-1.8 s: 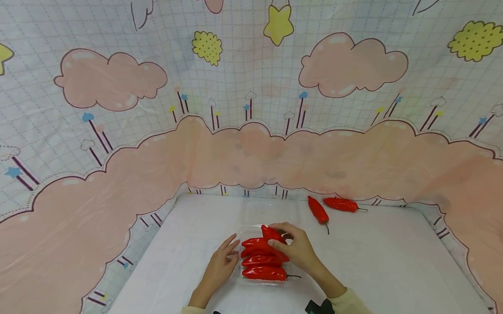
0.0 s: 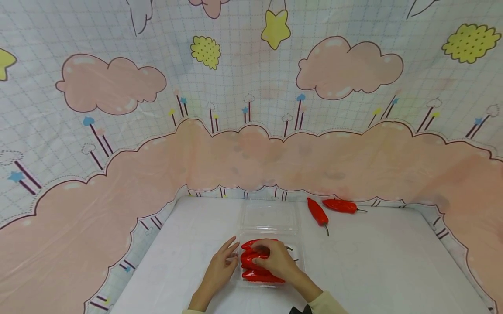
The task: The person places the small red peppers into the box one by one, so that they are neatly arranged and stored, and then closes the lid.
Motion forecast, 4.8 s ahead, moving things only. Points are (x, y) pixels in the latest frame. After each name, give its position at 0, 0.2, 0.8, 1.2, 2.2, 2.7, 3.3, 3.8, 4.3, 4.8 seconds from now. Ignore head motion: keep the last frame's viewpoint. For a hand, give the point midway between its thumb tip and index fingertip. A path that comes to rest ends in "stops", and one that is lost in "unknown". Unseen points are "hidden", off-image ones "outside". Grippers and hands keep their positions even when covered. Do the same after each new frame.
right hand: (247, 254) (248, 253) (255, 245) (266, 237) (297, 217) (311, 213) (321, 214) (321, 218) stops

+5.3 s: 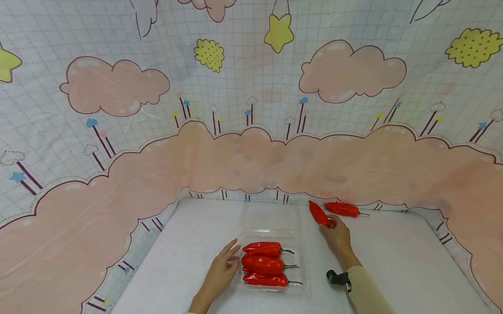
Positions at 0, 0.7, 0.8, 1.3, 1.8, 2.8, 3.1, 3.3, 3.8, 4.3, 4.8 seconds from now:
red chili pepper: (319, 215) (321, 216) (321, 216) (322, 217) (323, 213) (317, 212) (314, 212) (310, 213) (302, 219) (295, 225) (286, 231)
right hand: (318, 221) (321, 221) (322, 221) (324, 224) (326, 221) (321, 218) (317, 219) (314, 220) (308, 224) (302, 231) (293, 235)

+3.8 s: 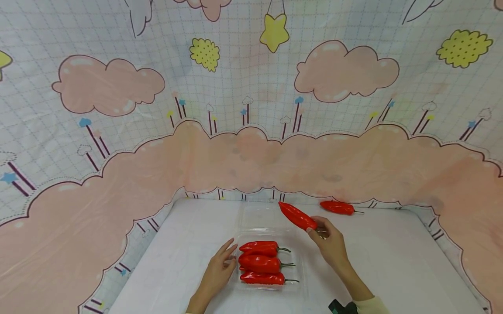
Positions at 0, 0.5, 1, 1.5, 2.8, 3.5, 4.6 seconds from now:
red chili pepper: (299, 217) (292, 224) (283, 230) (274, 234) (266, 239) (262, 240) (261, 239)
right hand: (304, 223) (298, 229) (290, 233) (282, 235) (272, 236) (274, 236) (288, 224)

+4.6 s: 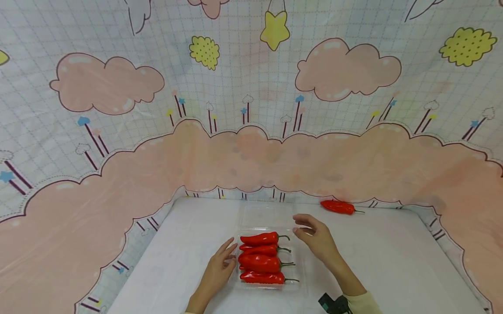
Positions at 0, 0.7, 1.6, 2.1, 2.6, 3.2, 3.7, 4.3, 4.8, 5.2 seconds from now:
right hand: (288, 224) (308, 217) (333, 211) (338, 208) (339, 208) (340, 207) (341, 209) (342, 216) (342, 220) (345, 221)

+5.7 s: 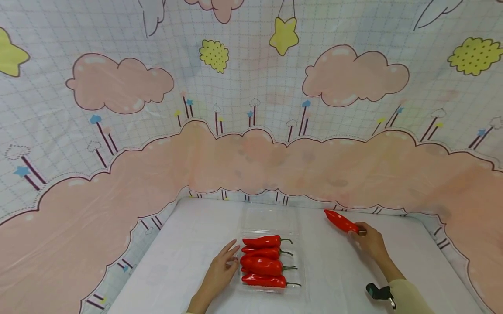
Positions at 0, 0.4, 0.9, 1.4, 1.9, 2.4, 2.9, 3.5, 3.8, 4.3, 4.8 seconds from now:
red chili pepper: (342, 222) (338, 225) (335, 227) (332, 230) (324, 236) (314, 244) (304, 251) (291, 259) (286, 263) (275, 268) (269, 272)
right hand: (348, 229) (344, 230) (342, 234) (338, 237) (331, 243) (321, 250) (311, 256) (298, 263) (293, 266) (285, 269) (278, 271)

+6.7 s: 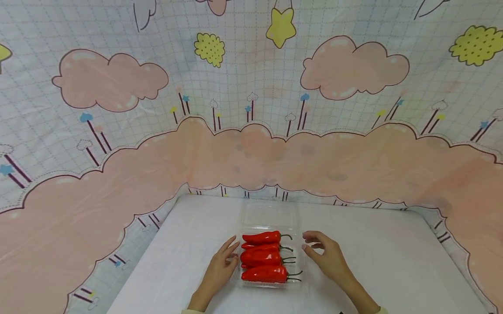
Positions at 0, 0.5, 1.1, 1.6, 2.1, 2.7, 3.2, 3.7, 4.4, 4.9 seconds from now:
right hand: (297, 241) (302, 233) (299, 224) (299, 222) stops

